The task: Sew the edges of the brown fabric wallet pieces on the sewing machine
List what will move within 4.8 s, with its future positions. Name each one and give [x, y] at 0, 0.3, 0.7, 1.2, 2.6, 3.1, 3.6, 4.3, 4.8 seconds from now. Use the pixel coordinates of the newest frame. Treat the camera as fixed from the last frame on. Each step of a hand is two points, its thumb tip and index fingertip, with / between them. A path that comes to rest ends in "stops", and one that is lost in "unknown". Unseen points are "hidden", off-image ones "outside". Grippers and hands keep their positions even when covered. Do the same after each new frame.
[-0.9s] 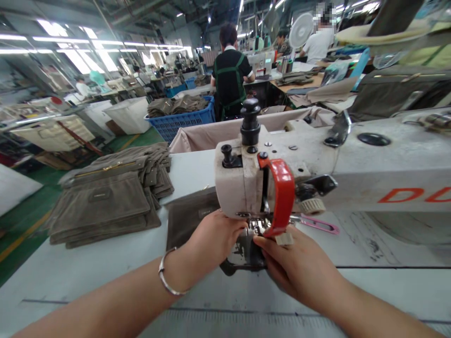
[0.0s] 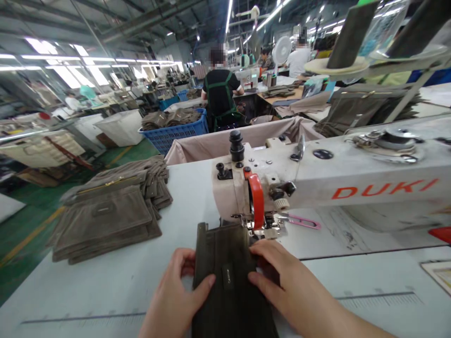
brown fabric zip wallet: [227, 280] [222, 284] [222, 276] [224, 287] [227, 290] [225, 273] [223, 246] [219, 218] [214, 201]
left hand: [209, 270]/[198, 258] [203, 277]/[198, 244] [209, 323]/[221, 308] outside/[238, 330] outside outside/[265, 334] [248, 299]/[259, 298] [241, 252]/[248, 249] [237, 232]/[243, 232]
right hand: [253, 268]/[249, 255] [244, 300]/[239, 297] [260, 301]/[258, 276] [253, 334]/outside outside unknown

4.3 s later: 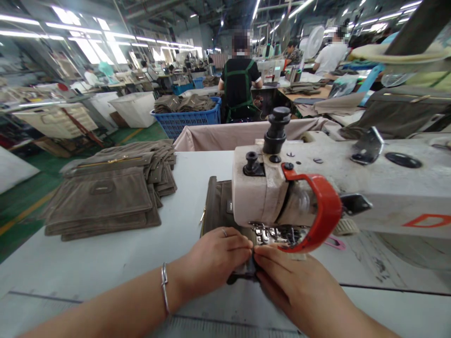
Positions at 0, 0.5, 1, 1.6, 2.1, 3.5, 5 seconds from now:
brown fabric zip wallet: [225, 216] [222, 197] [219, 196] [210, 274] [211, 252] [210, 221] [210, 214]
left hand: [246, 258]/[254, 257] [244, 235]/[250, 236] [242, 229]/[250, 231] [260, 316]/[265, 295] [258, 293]/[267, 277] [254, 247]/[258, 250] [247, 236]/[252, 239]
right hand: [266, 268]/[252, 258] [267, 260]/[254, 256] [264, 263]/[253, 257] [276, 280]/[256, 275] [279, 273]/[253, 265] [267, 253]/[257, 251] [267, 240]/[263, 246]

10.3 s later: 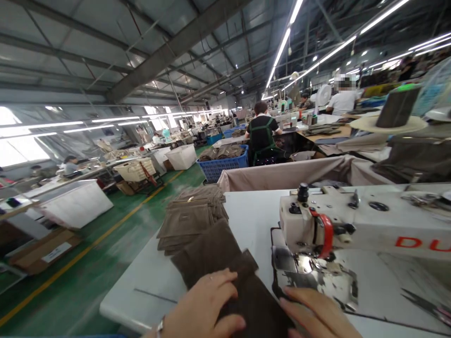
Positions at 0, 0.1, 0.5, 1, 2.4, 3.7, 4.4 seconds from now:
brown fabric zip wallet: [229, 277] [233, 292] [237, 302] [278, 322] [268, 277] [267, 273] [268, 271]
left hand: [233, 310]/[234, 291] [238, 304]/[241, 284] [249, 304]/[254, 301] [271, 307]/[265, 294] [293, 263]/[296, 264] [300, 311]/[305, 274] [291, 294]/[314, 289]

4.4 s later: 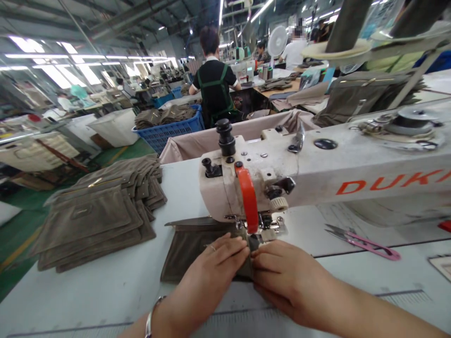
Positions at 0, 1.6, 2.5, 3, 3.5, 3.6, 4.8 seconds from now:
brown fabric zip wallet: [206, 250] [208, 235] [205, 231] [200, 211] [196, 215] [206, 282] [221, 273]
left hand: [231, 265]/[253, 252] [246, 263]/[253, 264] [241, 261]/[251, 259] unknown
right hand: [260, 288]/[260, 292] [264, 271]/[251, 270] [268, 270]/[246, 260] [259, 249]/[247, 237] [260, 250]/[248, 240] [260, 254]/[245, 241] [261, 262]/[243, 253]

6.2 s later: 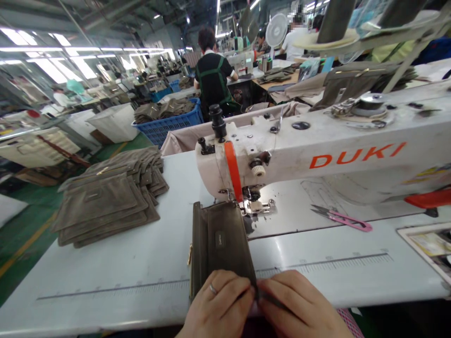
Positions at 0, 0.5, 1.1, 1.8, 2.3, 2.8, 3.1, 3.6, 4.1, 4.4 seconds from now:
brown fabric zip wallet: [221, 248] [217, 230] [214, 208] [207, 185] [206, 236] [207, 249] [206, 236] [207, 233] [206, 230] [206, 219]
left hand: [247, 299]/[259, 295] [240, 273]/[249, 271] [237, 241]/[245, 239] [234, 209]/[238, 211] [237, 240]/[238, 227] [237, 270]/[251, 251] [242, 261]/[248, 241] [236, 252]/[245, 238] [240, 253]/[247, 239] [238, 239]/[244, 226]
right hand: [272, 314]/[259, 305] [260, 278]/[247, 271] [253, 248]/[241, 244] [253, 226]/[243, 219] [257, 229]/[243, 225] [262, 241]/[246, 244] [264, 242]/[243, 240] [261, 234]/[244, 236] [260, 236]/[242, 237] [260, 233]/[241, 226]

